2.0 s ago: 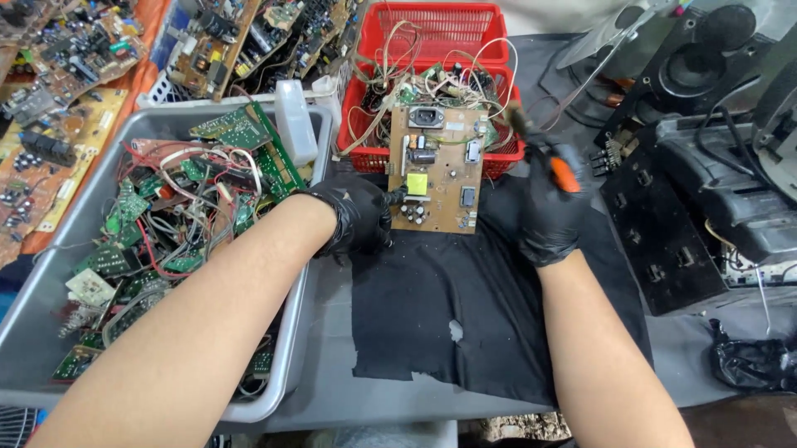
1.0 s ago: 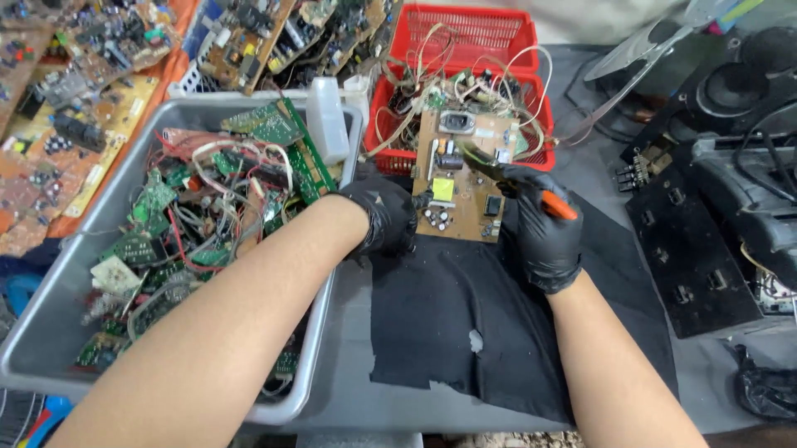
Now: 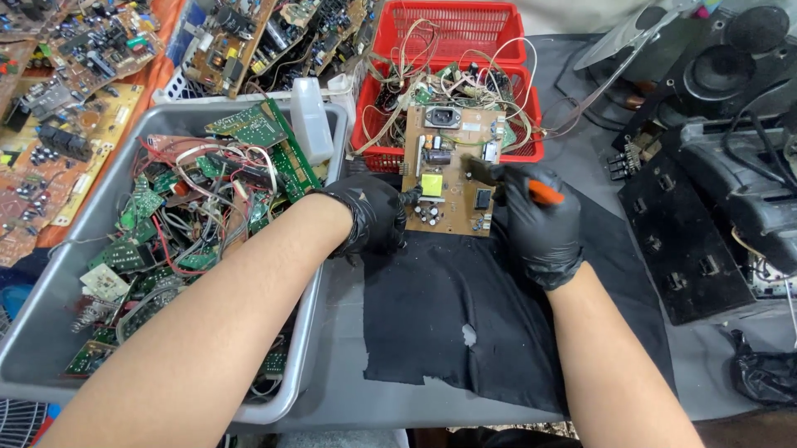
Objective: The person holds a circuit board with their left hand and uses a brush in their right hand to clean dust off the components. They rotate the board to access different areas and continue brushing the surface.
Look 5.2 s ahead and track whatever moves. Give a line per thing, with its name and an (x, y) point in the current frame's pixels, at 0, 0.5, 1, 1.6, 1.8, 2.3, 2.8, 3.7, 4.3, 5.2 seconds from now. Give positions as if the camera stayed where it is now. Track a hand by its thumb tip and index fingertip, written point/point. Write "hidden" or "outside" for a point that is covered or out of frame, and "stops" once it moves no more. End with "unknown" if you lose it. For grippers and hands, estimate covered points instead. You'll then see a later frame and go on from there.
paintbrush with orange-tipped handle: (512, 179) (524, 182) (531, 182) (547, 179) (540, 184) (532, 189) (496, 207) (467, 193) (442, 215) (441, 207)
left hand: (407, 237)/(380, 237) (409, 255)/(395, 231) (414, 249)/(397, 229) (403, 256)/(391, 226) (406, 257)/(392, 227) (410, 255)/(395, 227) (407, 250)/(396, 222) (409, 239)/(380, 228) (405, 237)/(380, 230) (407, 250)/(388, 231)
right hand: (503, 175)/(506, 177) (526, 161)/(514, 177) (539, 158)/(516, 175) (546, 155)/(531, 158) (540, 151)/(527, 164) (535, 160)/(523, 169) (498, 171)/(489, 183) (453, 195)/(449, 187) (421, 225)/(420, 219) (422, 240)/(421, 213)

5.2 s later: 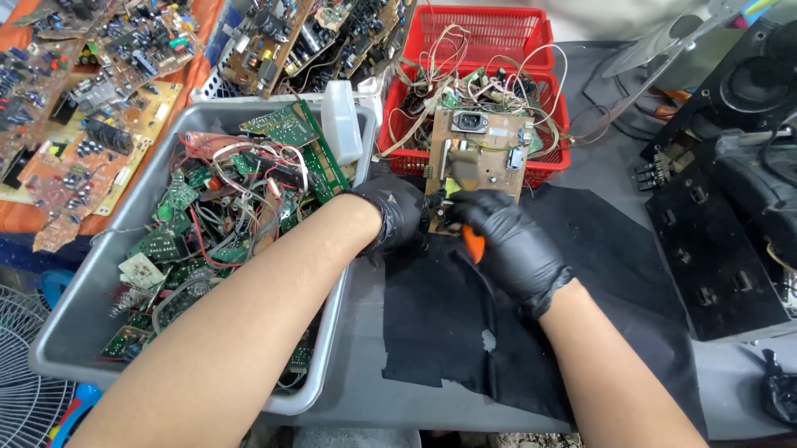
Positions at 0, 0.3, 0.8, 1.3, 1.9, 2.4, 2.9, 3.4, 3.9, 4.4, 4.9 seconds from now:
paintbrush with orange-tipped handle: (468, 212) (485, 198) (514, 191) (534, 186) (534, 204) (517, 212) (491, 229) (464, 231) (498, 207) (524, 187) (509, 199)
right hand: (448, 243)/(449, 217) (465, 214)/(468, 204) (499, 190)/(495, 181) (529, 172)/(523, 187) (516, 196)/(515, 195) (494, 207)/(485, 210) (476, 227)/(473, 219) (457, 239)/(454, 226) (486, 200)/(480, 191) (519, 170)/(514, 181) (500, 198)/(498, 192)

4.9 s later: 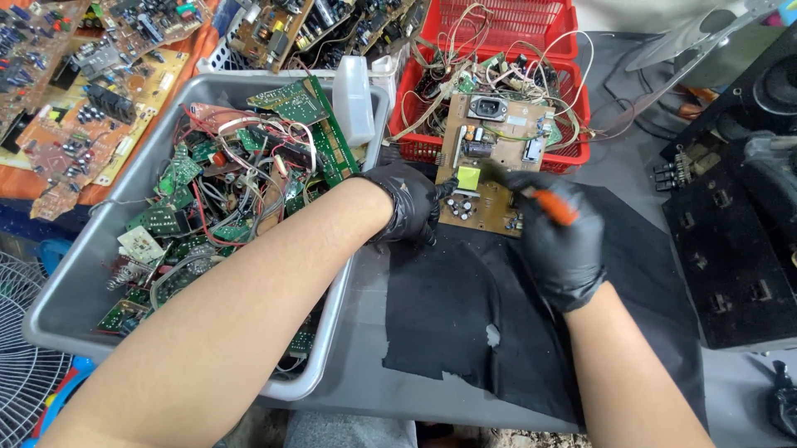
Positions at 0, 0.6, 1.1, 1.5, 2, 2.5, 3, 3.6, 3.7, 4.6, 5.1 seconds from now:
paintbrush with orange-tipped handle: (527, 190) (506, 187) (516, 179) (508, 175) (501, 186) (544, 173) (523, 180) (572, 142) (591, 135) (481, 89) (478, 97)
left hand: (436, 251)/(412, 224) (446, 234)/(414, 222) (438, 239)/(417, 220) (439, 237)/(418, 208) (440, 243)/(415, 216) (438, 230)/(412, 220) (440, 239)/(439, 203) (443, 230)/(443, 196) (445, 227)/(441, 199) (445, 225)/(434, 201) (446, 225)/(431, 210)
right hand: (517, 188)/(516, 182) (491, 178)/(488, 168) (510, 168)/(510, 164) (507, 170)/(508, 160) (488, 179)/(488, 165) (545, 161)/(545, 158) (511, 177)/(513, 165) (545, 123)/(545, 125) (572, 115)/(570, 115) (466, 80)/(470, 76) (479, 103)/(485, 84)

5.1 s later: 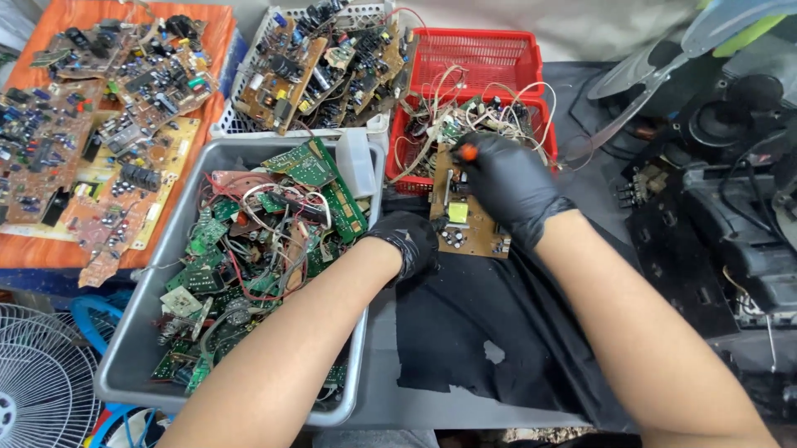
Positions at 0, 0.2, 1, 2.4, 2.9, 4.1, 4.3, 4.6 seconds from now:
paintbrush with orange-tipped handle: (463, 159) (474, 150) (487, 142) (476, 152) (486, 145) (526, 211) (517, 217) (509, 218)
left hand: (445, 261)/(430, 247) (446, 261)/(431, 237) (440, 267)/(425, 250) (447, 269)/(431, 252) (451, 255)/(432, 246) (464, 208)/(449, 218) (451, 203)/(436, 214) (457, 206)/(452, 215)
right hand: (465, 165)/(468, 149) (461, 146)/(463, 140) (485, 113)/(481, 151) (467, 152)/(474, 153) (479, 140)/(477, 138) (550, 171)/(543, 169) (529, 200)/(531, 183) (515, 215)/(526, 186)

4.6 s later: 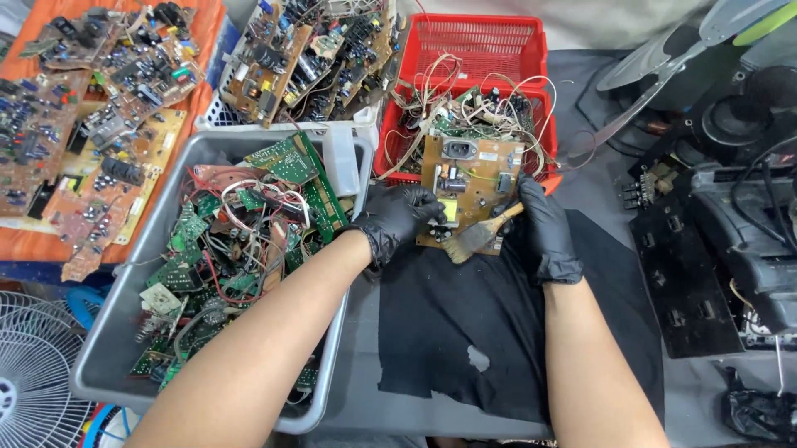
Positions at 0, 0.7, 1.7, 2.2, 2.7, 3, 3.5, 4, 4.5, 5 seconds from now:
brown circuit board with yellow transformer: (468, 193) (485, 188) (480, 199) (480, 202) (477, 212) (468, 211) (465, 203) (466, 203) stops
paintbrush with orange-tipped handle: (503, 218) (515, 215) (514, 224) (513, 226) (526, 225) (578, 219) (577, 250) (514, 259) (510, 239) (503, 265)
left hand: (441, 207)/(436, 216) (432, 176)/(427, 181) (427, 155)/(426, 160) (435, 168)/(436, 163) (438, 176)/(439, 169) (426, 180)/(433, 167) (428, 167)/(426, 165) (430, 165)/(428, 162) (431, 167)/(431, 161) (436, 169)/(439, 164)
right hand: (510, 214)/(521, 184) (521, 196)/(534, 173) (539, 180)/(530, 185) (541, 190)/(534, 184) (533, 184)/(541, 181) (598, 186)/(583, 190) (579, 250)/(583, 243) (490, 255)/(505, 240) (507, 241)/(512, 230) (491, 280)/(497, 262)

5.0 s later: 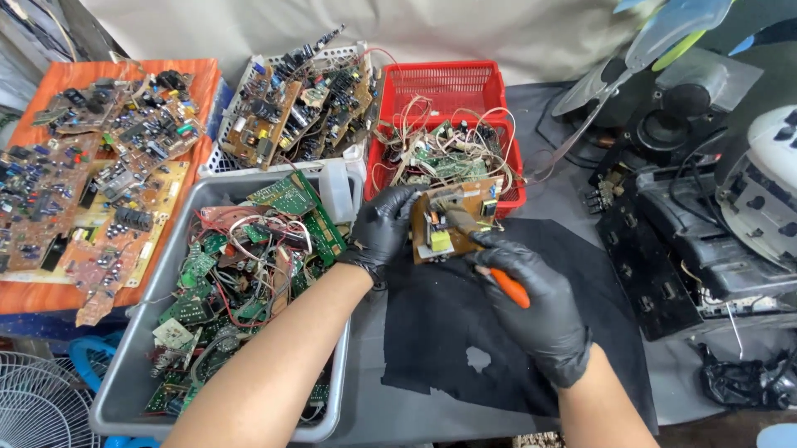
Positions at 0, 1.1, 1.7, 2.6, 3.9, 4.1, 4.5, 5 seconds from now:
paintbrush with orange-tipped handle: (487, 258) (466, 262) (468, 255) (481, 254) (503, 244) (498, 248) (500, 245) (495, 249)
right hand: (479, 272)/(482, 255) (456, 287)/(445, 263) (454, 267)/(449, 253) (478, 255)/(469, 248) (502, 241)/(494, 233) (497, 251)/(489, 243) (490, 252)/(486, 242) (480, 250)/(483, 241)

